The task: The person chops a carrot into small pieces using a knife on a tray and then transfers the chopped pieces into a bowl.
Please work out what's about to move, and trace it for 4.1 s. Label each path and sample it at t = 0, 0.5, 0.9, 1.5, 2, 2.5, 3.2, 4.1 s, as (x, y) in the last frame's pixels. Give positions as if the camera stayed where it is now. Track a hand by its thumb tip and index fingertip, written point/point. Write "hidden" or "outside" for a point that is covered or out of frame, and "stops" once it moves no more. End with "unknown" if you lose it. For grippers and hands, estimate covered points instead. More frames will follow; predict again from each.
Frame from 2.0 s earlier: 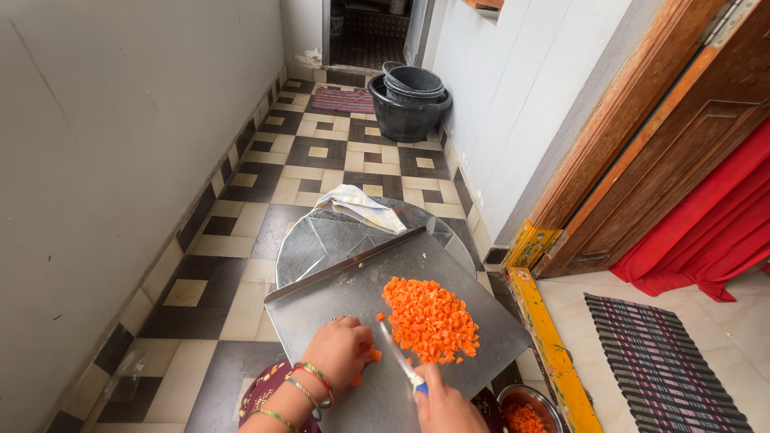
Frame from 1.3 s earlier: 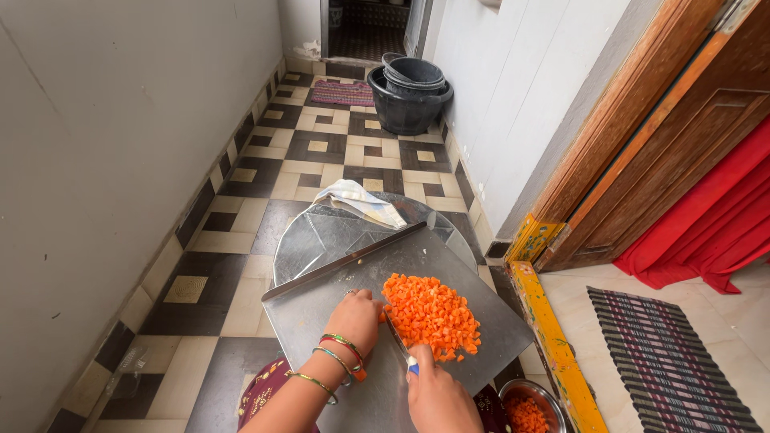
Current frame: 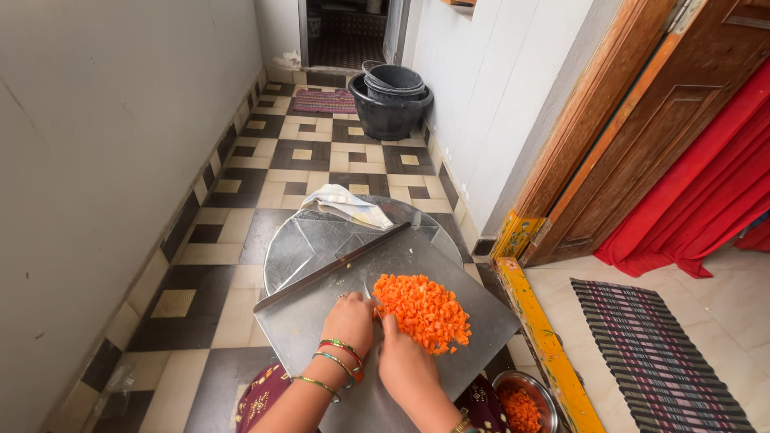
knife with blue handle: (377, 316) (392, 347) (374, 318) (383, 337) (390, 350) (373, 334) (383, 352) (379, 351)
left hand: (366, 317)/(369, 312) (363, 315)/(369, 306) (362, 318)/(365, 314) (359, 316)/(365, 315) (360, 314)/(360, 314) (354, 316)/(360, 313) stops
right hand: (385, 342)/(391, 327) (395, 365)/(404, 352) (382, 345)/(389, 332) (388, 360)/(396, 346) (395, 372)/(404, 359) (383, 360)/(389, 346) (391, 379)/(399, 360) (387, 374)/(395, 359)

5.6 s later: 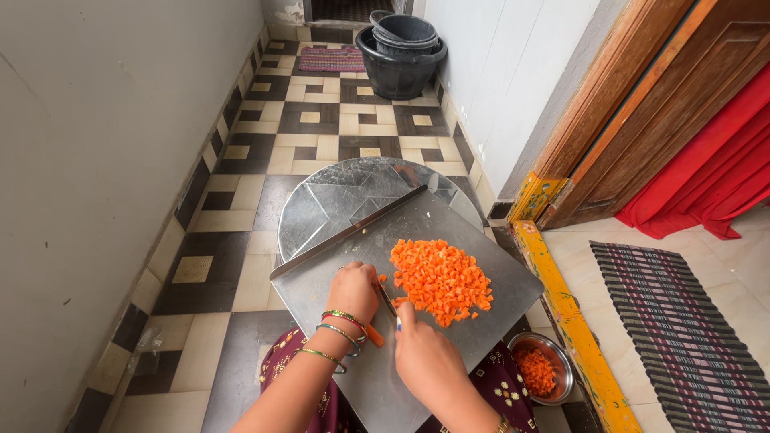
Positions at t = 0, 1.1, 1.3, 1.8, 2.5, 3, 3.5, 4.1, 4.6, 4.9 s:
knife with blue handle: (393, 312) (384, 299) (393, 313) (418, 329) (412, 318) (400, 304) (407, 321) (389, 291) (405, 314) (387, 291)
carrot strips: (374, 336) (374, 336) (374, 336) (374, 336) (383, 282) hidden hidden (386, 288) stops
left hand: (366, 285)/(374, 284) (364, 284)/(371, 281) (366, 283)/(370, 282) (351, 309)/(363, 300) (374, 287)/(381, 286) (374, 283)/(378, 280) (371, 285)/(375, 282) (374, 282)/(376, 280) (372, 280)/(376, 279) (375, 286)/(376, 287)
right hand: (399, 333)/(408, 320) (389, 316)/(398, 304) (400, 335)/(408, 321) (432, 356)/(431, 328) (419, 338)/(423, 316) (410, 328)/(412, 311) (417, 347)/(420, 328) (400, 316)/(404, 305) (413, 337)/(419, 323) (397, 315)/(402, 301)

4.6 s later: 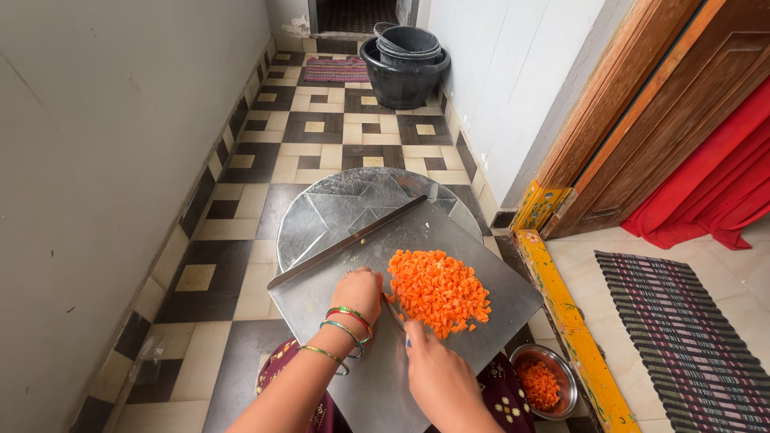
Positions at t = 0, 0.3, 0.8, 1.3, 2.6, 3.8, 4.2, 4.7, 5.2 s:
knife with blue handle: (402, 326) (385, 302) (404, 326) (392, 308) (396, 321) (384, 311) (396, 333) (387, 319) (393, 325)
carrot strips: (387, 297) (382, 299) (387, 295) (384, 298) (382, 297) (377, 301) (372, 300) stops
right hand: (410, 349)/(416, 335) (395, 327)/(400, 312) (415, 349)/(418, 333) (403, 339)/(407, 317) (403, 342)/(408, 323) (394, 333)/(400, 324) (404, 353)/(410, 339) (395, 340)/(402, 332) (401, 343)/(404, 327)

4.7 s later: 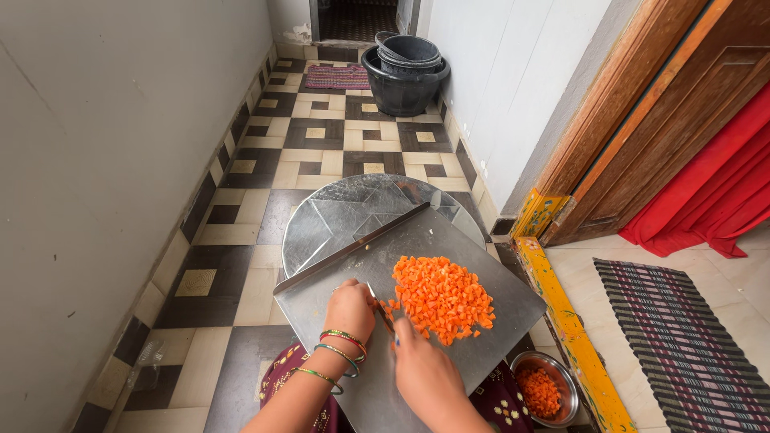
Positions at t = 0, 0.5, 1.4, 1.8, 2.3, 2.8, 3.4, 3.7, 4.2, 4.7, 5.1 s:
knife with blue handle: (390, 325) (396, 332) (422, 367) (413, 341) (410, 347) (402, 328) (411, 342) (396, 315) (408, 342) (388, 312) (410, 342)
carrot strips: hidden hidden (351, 339) (350, 339) (378, 310) (388, 299) (387, 298) (387, 299) hidden hidden hidden
left hand: (364, 306)/(370, 303) (360, 304)/(367, 302) (359, 295)/(360, 295) (343, 337)/(345, 334) (370, 309)/(371, 310) (377, 305)/(380, 304) (373, 303)/(377, 300) (381, 303)/(379, 301) (373, 304)/(374, 301) stops
right hand: (398, 346)/(404, 338) (405, 349)/(407, 334) (437, 402)/(440, 372) (425, 362)/(433, 348) (418, 369)/(418, 338) (414, 358)/(414, 335) (419, 366)/(420, 344) (404, 348)/(407, 328) (417, 368)/(418, 345) (395, 338)/(400, 320) (418, 370)/(420, 347)

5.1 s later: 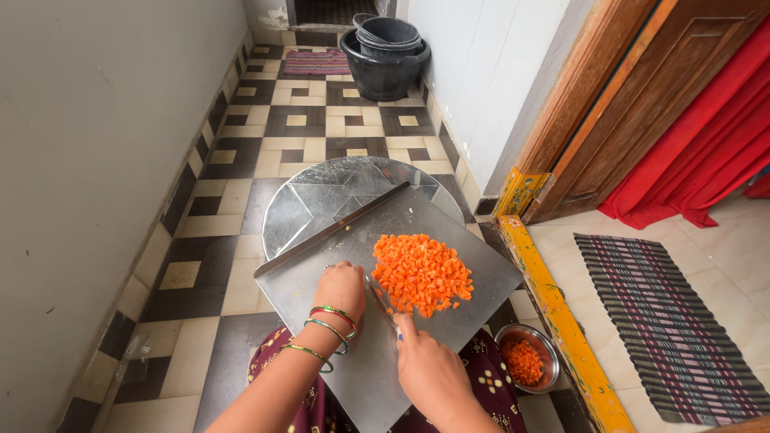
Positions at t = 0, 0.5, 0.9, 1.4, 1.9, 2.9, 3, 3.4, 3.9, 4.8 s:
knife with blue handle: (392, 318) (370, 290) (391, 324) (367, 291) (375, 319) (363, 315) (356, 303) (357, 311) (352, 307) (364, 319)
right hand: (401, 344)/(403, 322) (377, 314)/(380, 298) (398, 345)/(399, 322) (376, 316)/(381, 301) (389, 340)/(392, 318) (380, 339)/(383, 319) (374, 330)/(375, 307) (374, 336)/(377, 312) (373, 334)/(375, 308) (381, 334)/(382, 311)

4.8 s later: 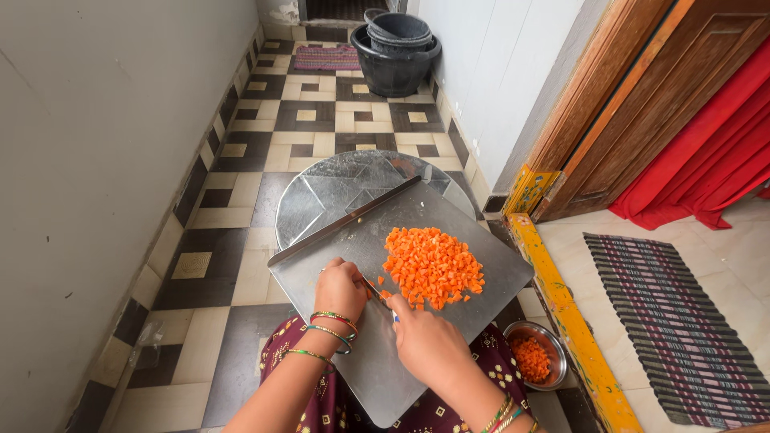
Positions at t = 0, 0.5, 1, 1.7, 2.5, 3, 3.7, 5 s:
knife with blue handle: (387, 307) (383, 299) (465, 319) (444, 280) (449, 262) (408, 260) stops
steel cutting tray: (393, 283) (393, 283) (393, 283) (390, 283) (359, 263) (313, 266) (228, 288) (369, 243)
steel bowl of chopped carrot: (533, 355) (533, 355) (533, 355) (533, 355) (533, 355) (515, 323) (518, 329) (433, 377)
pile of diced carrot: (433, 266) (433, 266) (437, 264) (419, 258) stops
left hand: (354, 282)/(357, 281) (354, 280)/(357, 279) (413, 306)/(402, 274) (397, 398)/(403, 312) (369, 345)/(354, 267) (408, 330)/(385, 243) (350, 357)/(313, 256) (390, 377)/(397, 326)
right hand: (396, 326)/(397, 304) (393, 324)/(393, 304) (461, 334)/(460, 305) (448, 294)/(450, 278) (452, 270)/(456, 265) (522, 301)/(520, 298) (522, 347)/(519, 345) (488, 358)/(472, 357)

